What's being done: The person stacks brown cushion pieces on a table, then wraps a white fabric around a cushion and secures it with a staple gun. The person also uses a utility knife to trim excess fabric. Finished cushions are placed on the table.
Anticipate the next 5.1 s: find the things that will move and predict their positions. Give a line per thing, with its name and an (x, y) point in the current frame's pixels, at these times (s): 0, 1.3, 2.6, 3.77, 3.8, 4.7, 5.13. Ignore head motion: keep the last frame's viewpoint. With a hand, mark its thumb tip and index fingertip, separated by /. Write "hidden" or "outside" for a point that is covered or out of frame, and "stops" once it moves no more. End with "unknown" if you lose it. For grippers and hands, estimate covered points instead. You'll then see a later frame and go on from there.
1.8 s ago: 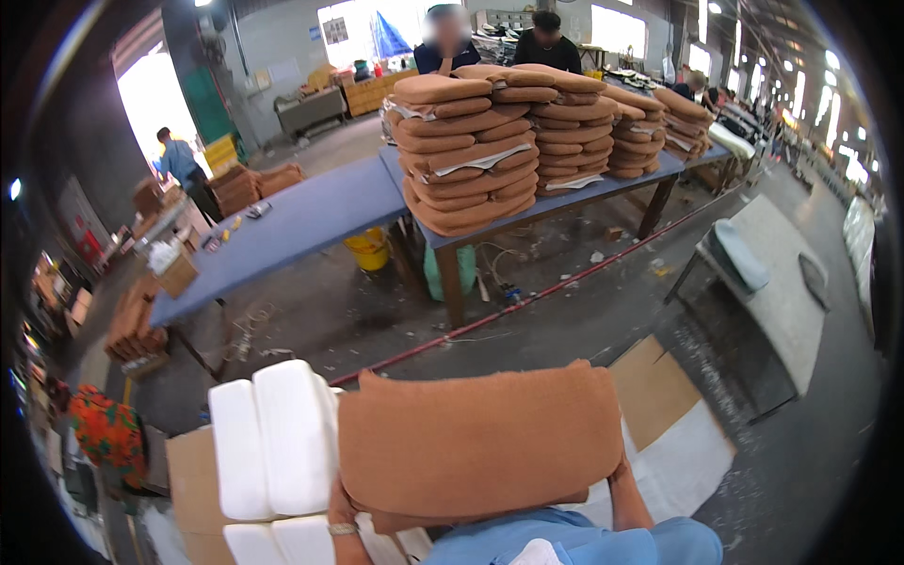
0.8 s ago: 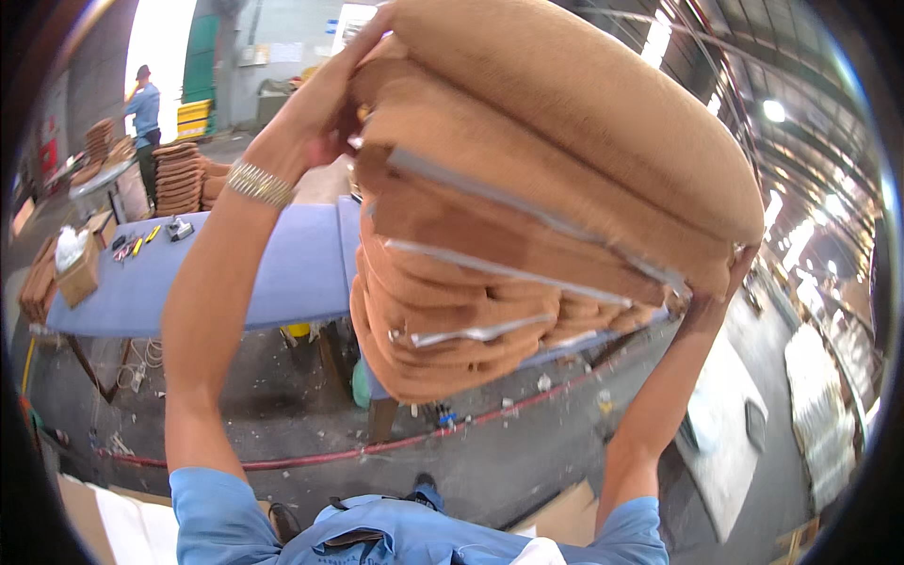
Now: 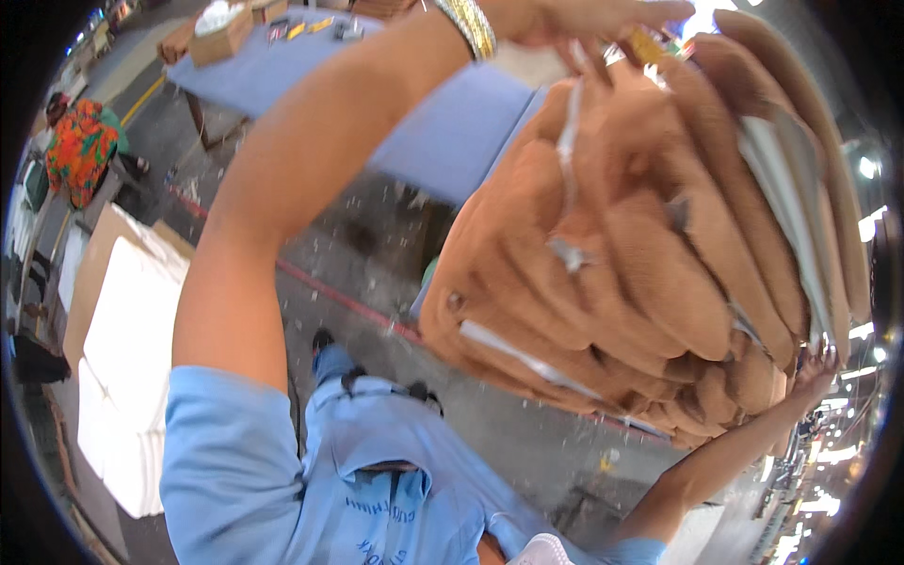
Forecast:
stack of brown cushions: (770, 191) hidden hidden (728, 152) stops
left hand: (687, 22)/(662, 52) (196, 191)/(197, 200) (125, 120)/(128, 123) (186, 52)/(186, 54) (190, 48)/(190, 50) (292, 13)/(293, 16) (360, 6)/(362, 10)
right hand: (830, 347)/(832, 346) (216, 110)/(217, 111) (151, 109)/(155, 111) (209, 42)/(212, 46) (213, 36)/(216, 40) (309, 7)/(311, 9) (351, 21)/(352, 24)

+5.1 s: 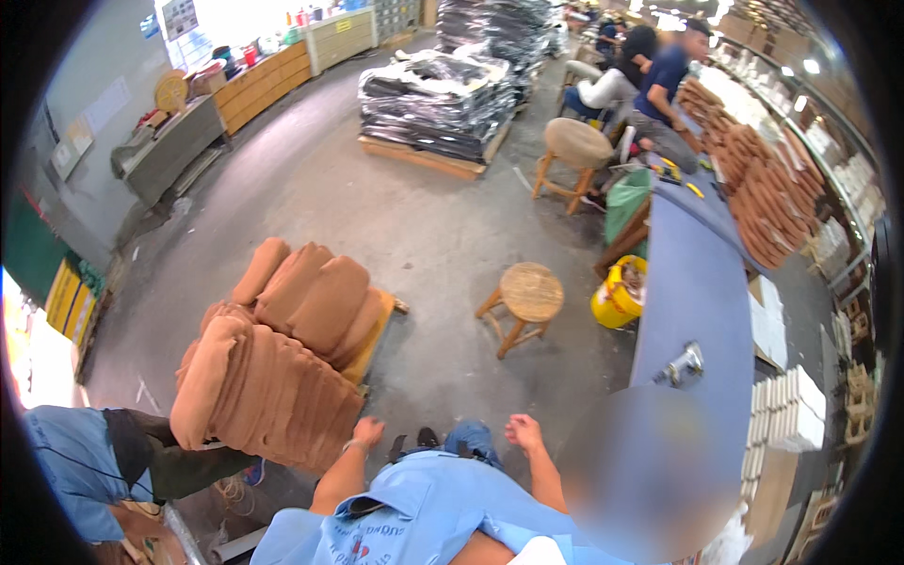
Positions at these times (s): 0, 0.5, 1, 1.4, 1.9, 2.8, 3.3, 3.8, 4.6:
left hand: (387, 424)/(380, 420) (405, 328)/(404, 331) (408, 241)/(408, 247) (438, 199)/(437, 205) (422, 228)/(419, 226) (630, 240)/(630, 244) (700, 228)/(708, 224) (692, 235)/(702, 232) (694, 226)/(704, 223)
right hand: (512, 422)/(511, 420) (515, 346)/(512, 353) (508, 293)/(506, 295) (493, 318)/(492, 322) (531, 292)/(529, 295) (650, 286)/(650, 287) (710, 279)/(709, 282) (818, 192)/(823, 186) (830, 159)/(842, 159)

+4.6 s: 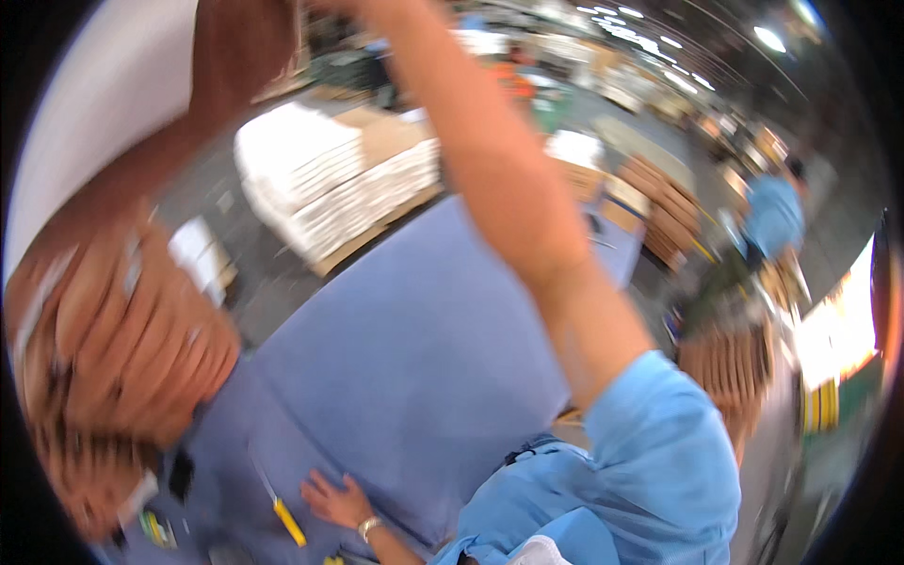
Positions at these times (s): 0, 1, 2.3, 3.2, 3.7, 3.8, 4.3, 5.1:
brown cushion with white lining: (155, 99) (536, 324) (563, 391) (570, 293) (490, 394) (481, 441) (530, 394) (564, 320)
left hand: (344, 482)/(313, 475) (433, 372)/(437, 360) (555, 395)/(525, 376) (590, 283)/(540, 279) (539, 402)/(488, 409) (529, 477)/(488, 493) (551, 480)/(545, 477) (568, 291)/(537, 303)

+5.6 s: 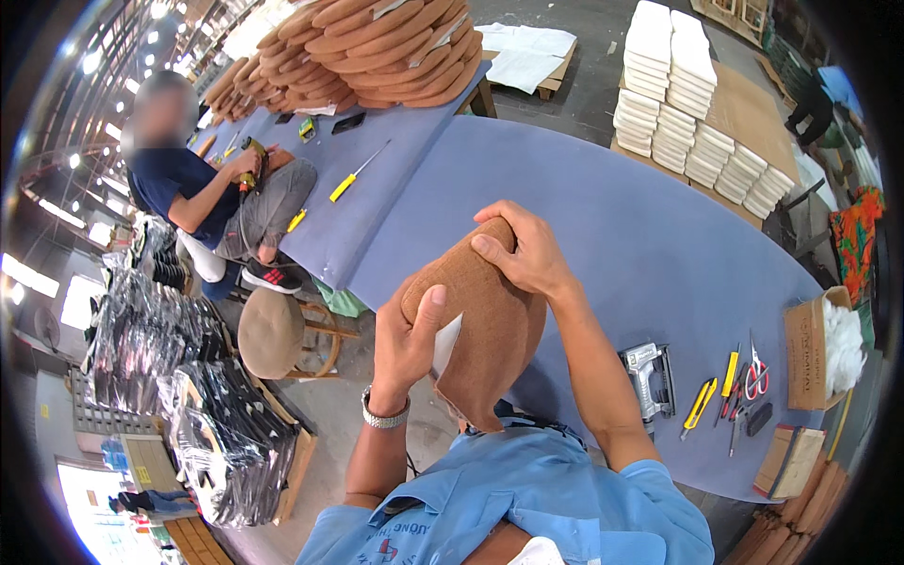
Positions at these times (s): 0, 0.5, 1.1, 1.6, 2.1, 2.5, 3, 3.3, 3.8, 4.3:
brown cushion with white lining: (480, 322) (496, 305) (532, 335) (585, 320) (571, 306) (570, 295) (570, 277) (576, 273) (595, 281) (600, 268)
left hand: (442, 287)/(441, 272) (496, 274)/(469, 216) (516, 275)/(547, 255) (582, 236)/(582, 238) (571, 221)/(565, 208) (574, 214)/(571, 201) (548, 200)/(568, 200) (576, 196)/(595, 203) (610, 211)/(617, 203) (614, 224)/(616, 194)
right hand: (476, 225)/(485, 223) (543, 185)/(529, 203) (631, 222)/(617, 194) (618, 221)/(619, 205) (579, 202)/(580, 201) (581, 198)/(578, 202) (586, 208)/(584, 214) (593, 214)/(593, 221) (633, 269)/(634, 263) (627, 406)/(649, 368)

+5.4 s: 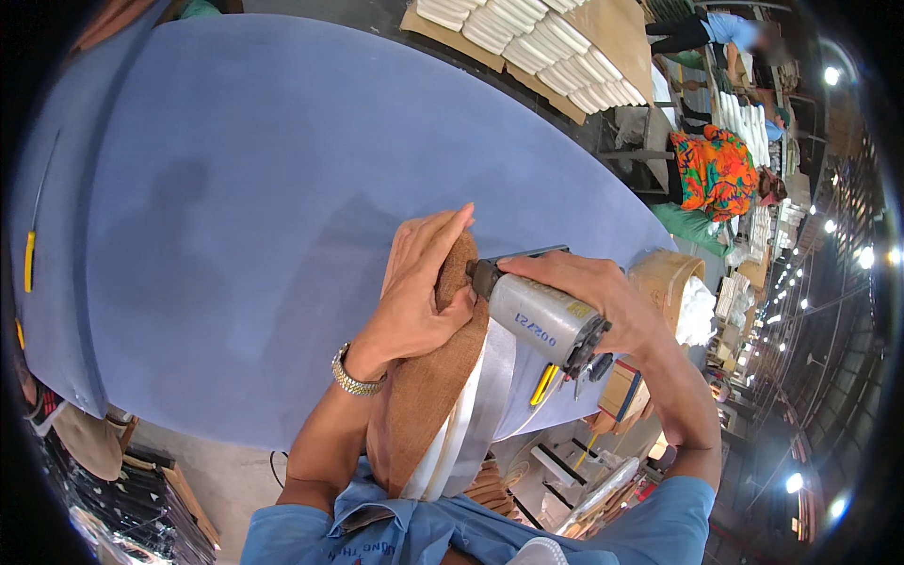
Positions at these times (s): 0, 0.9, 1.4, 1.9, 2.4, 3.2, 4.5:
brown cushion with white lining: (441, 374) (438, 358) (433, 375) (556, 524) (470, 550) (250, 487) outside
silver pneumatic staple gun: (544, 314) (537, 313) (507, 303) (493, 344) (486, 364) stops
left hand: (458, 293)/(472, 206) (504, 208)/(472, 245) (480, 184)/(462, 233) (732, 450)/(614, 471) outside (248, 548)/(200, 524) outside
right hand: (551, 357)/(508, 263) (537, 360)/(506, 255) (504, 338)/(503, 259) (477, 354)/(501, 322) (591, 538)/(543, 465) (303, 420)/(315, 376) outside

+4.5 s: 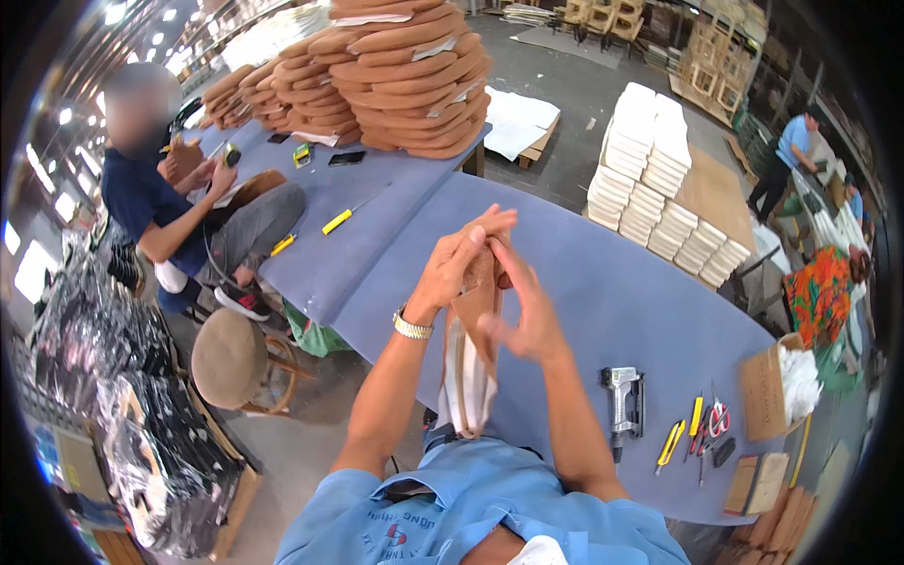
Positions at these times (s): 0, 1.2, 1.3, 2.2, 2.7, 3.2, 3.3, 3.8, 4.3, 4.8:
brown cushion with white lining: (473, 332) (549, 304) (539, 296) (541, 329) (560, 311) (561, 309) (565, 307) (563, 296) (543, 298) (549, 295)
left hand: (473, 228)/(498, 219) (575, 203)/(575, 235) (575, 192)/(577, 223) (580, 257)/(581, 275) (579, 260)/(587, 264) (575, 261)/(578, 261) (573, 260)/(577, 262) (562, 265)/(566, 268) (544, 232)/(552, 245) (561, 248)/(572, 258)
right hand: (480, 313)/(496, 246) (577, 253)/(568, 277) (581, 238)/(568, 260) (581, 269)/(570, 286) (588, 275)/(578, 293) (583, 263)/(574, 277) (581, 261)/(576, 275) (596, 268)/(579, 267) (556, 254)/(554, 253) (554, 269)/(567, 267)

